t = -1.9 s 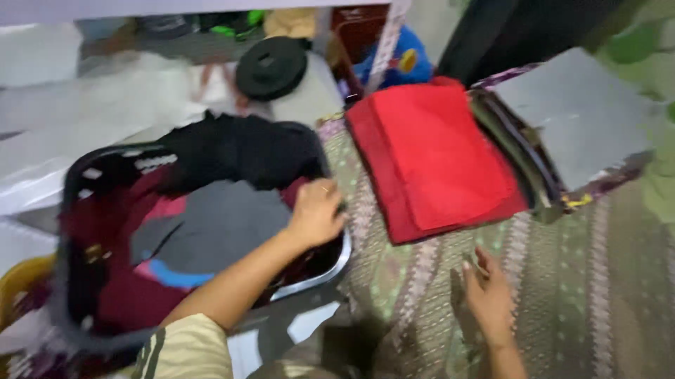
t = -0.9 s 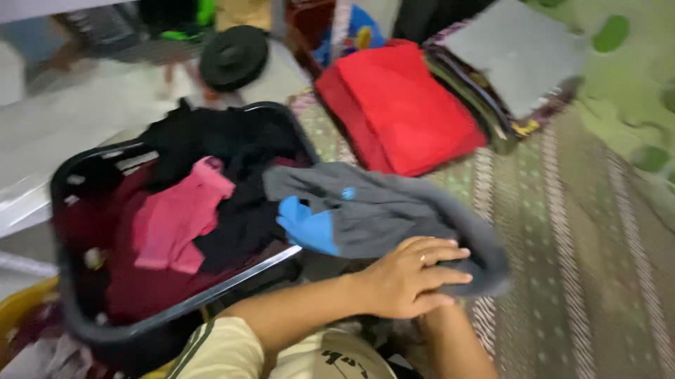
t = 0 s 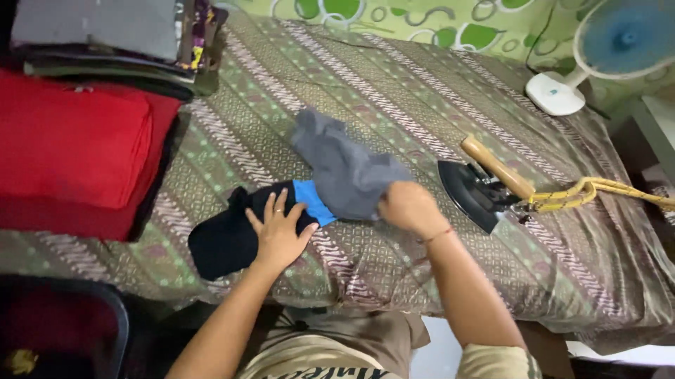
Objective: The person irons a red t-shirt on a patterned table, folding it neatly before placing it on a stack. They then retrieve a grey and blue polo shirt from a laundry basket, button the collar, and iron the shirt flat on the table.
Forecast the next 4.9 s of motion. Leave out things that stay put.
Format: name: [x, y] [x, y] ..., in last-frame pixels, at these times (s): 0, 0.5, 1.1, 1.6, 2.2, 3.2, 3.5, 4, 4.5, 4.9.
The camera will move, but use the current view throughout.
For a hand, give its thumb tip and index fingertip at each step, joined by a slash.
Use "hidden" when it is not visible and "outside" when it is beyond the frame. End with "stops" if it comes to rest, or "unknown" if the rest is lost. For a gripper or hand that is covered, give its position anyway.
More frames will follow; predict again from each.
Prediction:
grey, blue and black polo shirt: [311, 195] [335, 195] [337, 201] [406, 112] [385, 166] [397, 140] [414, 199] [397, 213] [374, 169] [353, 170]
iron with wooden handle: [487, 189] [483, 195] [537, 196] stops
left hand: [314, 229]/[304, 208] [300, 226]/[290, 229] [324, 266]/[319, 231] [313, 184]/[315, 152] [333, 233]/[338, 219] [375, 211]/[371, 205] [341, 274]/[340, 259] [394, 213]/[387, 185] [295, 121]/[291, 101] [296, 169]/[283, 149]
right hand: [380, 204]/[392, 206] [488, 172]/[493, 156] [343, 164]/[362, 129] [506, 99]/[512, 96] [415, 181]/[451, 162] [466, 20]/[453, 19] [508, 154]/[502, 154] [423, 197]/[430, 192] [479, 116]/[481, 121] [394, 190]/[410, 168]

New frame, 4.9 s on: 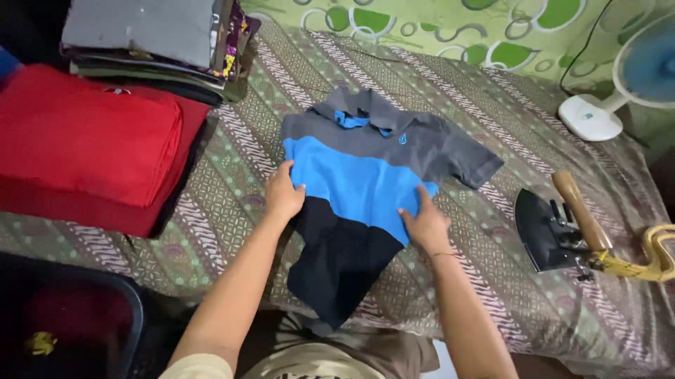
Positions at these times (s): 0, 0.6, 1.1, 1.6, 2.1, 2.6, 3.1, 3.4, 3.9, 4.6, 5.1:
grey, blue and black polo shirt: [361, 189] [364, 231] [362, 248] [356, 250] [355, 250] stops
left hand: [302, 184]/[291, 162] [295, 239]/[292, 206] [327, 244]/[325, 226] [340, 204]/[338, 193] [343, 203]/[339, 198] [342, 202]/[339, 197] [342, 199]/[342, 200] [342, 197]/[341, 196] [342, 202]/[342, 199] [343, 200]/[343, 195] [341, 197]/[342, 193]
right hand: [402, 209]/[419, 187] [433, 254]/[454, 227] [418, 252]/[421, 231] [371, 187]/[375, 188] [365, 194]/[369, 197] [369, 188]/[375, 183] [348, 205]/[355, 194] [360, 203]/[354, 195] [362, 199]/[369, 188] [361, 199]/[362, 187] [345, 202]/[357, 190]

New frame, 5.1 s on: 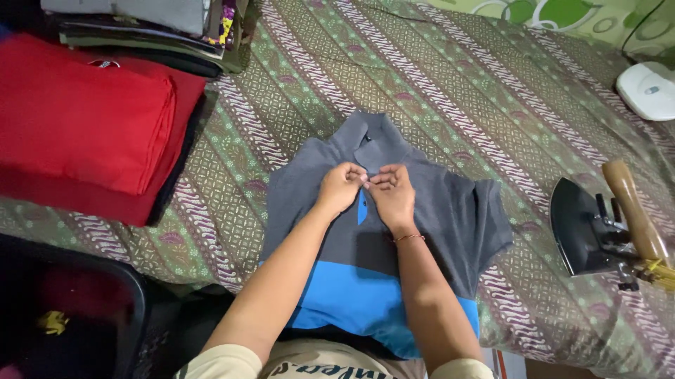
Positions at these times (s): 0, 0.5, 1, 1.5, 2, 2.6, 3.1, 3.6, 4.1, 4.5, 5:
left hand: [363, 179]/[364, 175] [359, 177]/[355, 168] [359, 195]/[361, 188] [363, 200]/[365, 198] [365, 201]/[368, 196] [365, 196]/[365, 190] [364, 196]/[357, 189] [361, 198]/[355, 189] [362, 198]/[353, 189] [363, 198]/[354, 189] [365, 204]/[355, 194]
right hand: [367, 185]/[382, 172] [373, 180]/[372, 176] [374, 203]/[377, 199] [377, 202]/[377, 199] [376, 208]/[374, 201] [368, 211]/[374, 205] [368, 212]/[375, 207] [371, 213]/[374, 208] [373, 207]/[374, 207] [369, 206]/[374, 209] [366, 210]/[373, 208]

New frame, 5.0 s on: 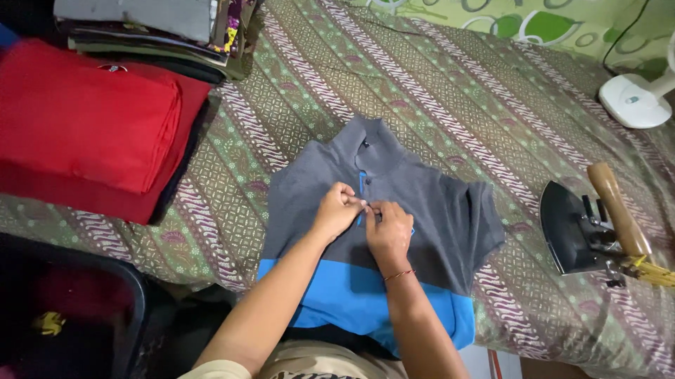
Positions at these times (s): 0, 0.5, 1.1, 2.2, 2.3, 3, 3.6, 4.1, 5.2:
grey, blue and black polo shirt: [369, 237] [372, 238] [370, 241] [378, 246] [377, 250] [370, 264] [372, 267] stops
left hand: [363, 206]/[353, 197] [360, 204]/[351, 195] [357, 157]/[345, 145] [345, 140]/[351, 132] [353, 149]/[358, 151] [335, 206]/[332, 183] [342, 197]/[342, 185] [332, 210]/[333, 183] [369, 210]/[388, 213]
right hand: [364, 211]/[371, 209] [368, 212]/[373, 211] [377, 159]/[380, 142] [418, 205]/[419, 197] [427, 207]/[427, 200] [442, 209]/[442, 212] [449, 207]/[445, 205] [462, 198]/[456, 195] [456, 194]/[462, 195]

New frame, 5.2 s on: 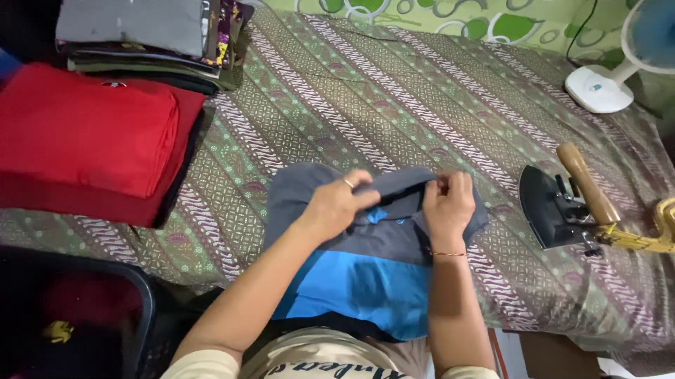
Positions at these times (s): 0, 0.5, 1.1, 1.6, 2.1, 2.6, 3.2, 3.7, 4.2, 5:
grey, blue and black polo shirt: [364, 253] [371, 249] [370, 246] [367, 246] [365, 245] [407, 151] [405, 126] [365, 155] [338, 162] [397, 92]
left hand: [356, 201]/[372, 202] [341, 191]/[363, 157] [343, 193]/[336, 150] [321, 177]/[315, 173] [310, 185]/[291, 166] [362, 10]/[349, 9] [319, 128]/[319, 126] [275, 163]/[276, 162] [246, 186]/[250, 190] outside
right hand: [433, 182]/[438, 181] [417, 204]/[421, 187] [402, 211]/[414, 184] [416, 204]/[420, 178] [417, 217]/[438, 184] [550, 80]/[553, 86] [412, 209]/[421, 186] [348, 237]/[346, 232] [440, 172]/[443, 172] [575, 72]/[575, 65]

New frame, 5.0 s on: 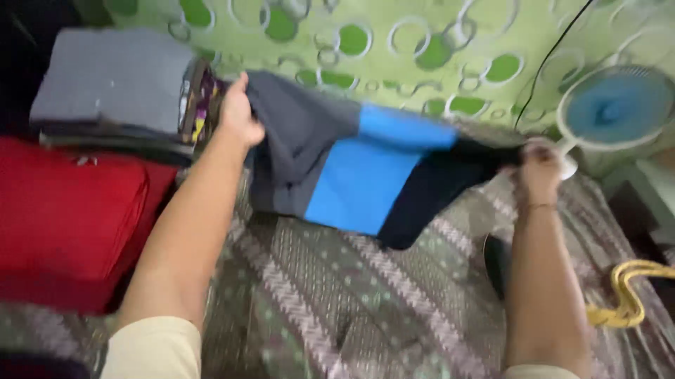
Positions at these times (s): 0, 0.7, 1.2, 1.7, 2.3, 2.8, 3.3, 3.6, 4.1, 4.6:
grey, blue and black polo shirt: [364, 168] [355, 181] [353, 218] [350, 230] [358, 229] [339, 222] [347, 218] [346, 222] stops
iron with wooden handle: [500, 265] [500, 265] [500, 265] [500, 265] [500, 265] [500, 265] [500, 265] [500, 265] [522, 268] [576, 303]
left hand: [244, 74]/[262, 84] [246, 219]/[224, 201] [189, 287]/[209, 250] [214, 229]/[208, 222] [224, 192]/[198, 181] [187, 264]/[163, 241] [256, 321]/[274, 296] [306, 326]/[313, 288] [349, 342]/[343, 302] [335, 315]/[338, 306]
right hand: [530, 149]/[530, 143] [459, 250]/[477, 233] [495, 304]/[506, 287] [443, 315]/[452, 297] [401, 311]/[410, 294] [438, 333]/[448, 310] [488, 332]/[493, 329] [480, 322]/[493, 308] [538, 244]/[557, 235] [605, 297]/[619, 301]

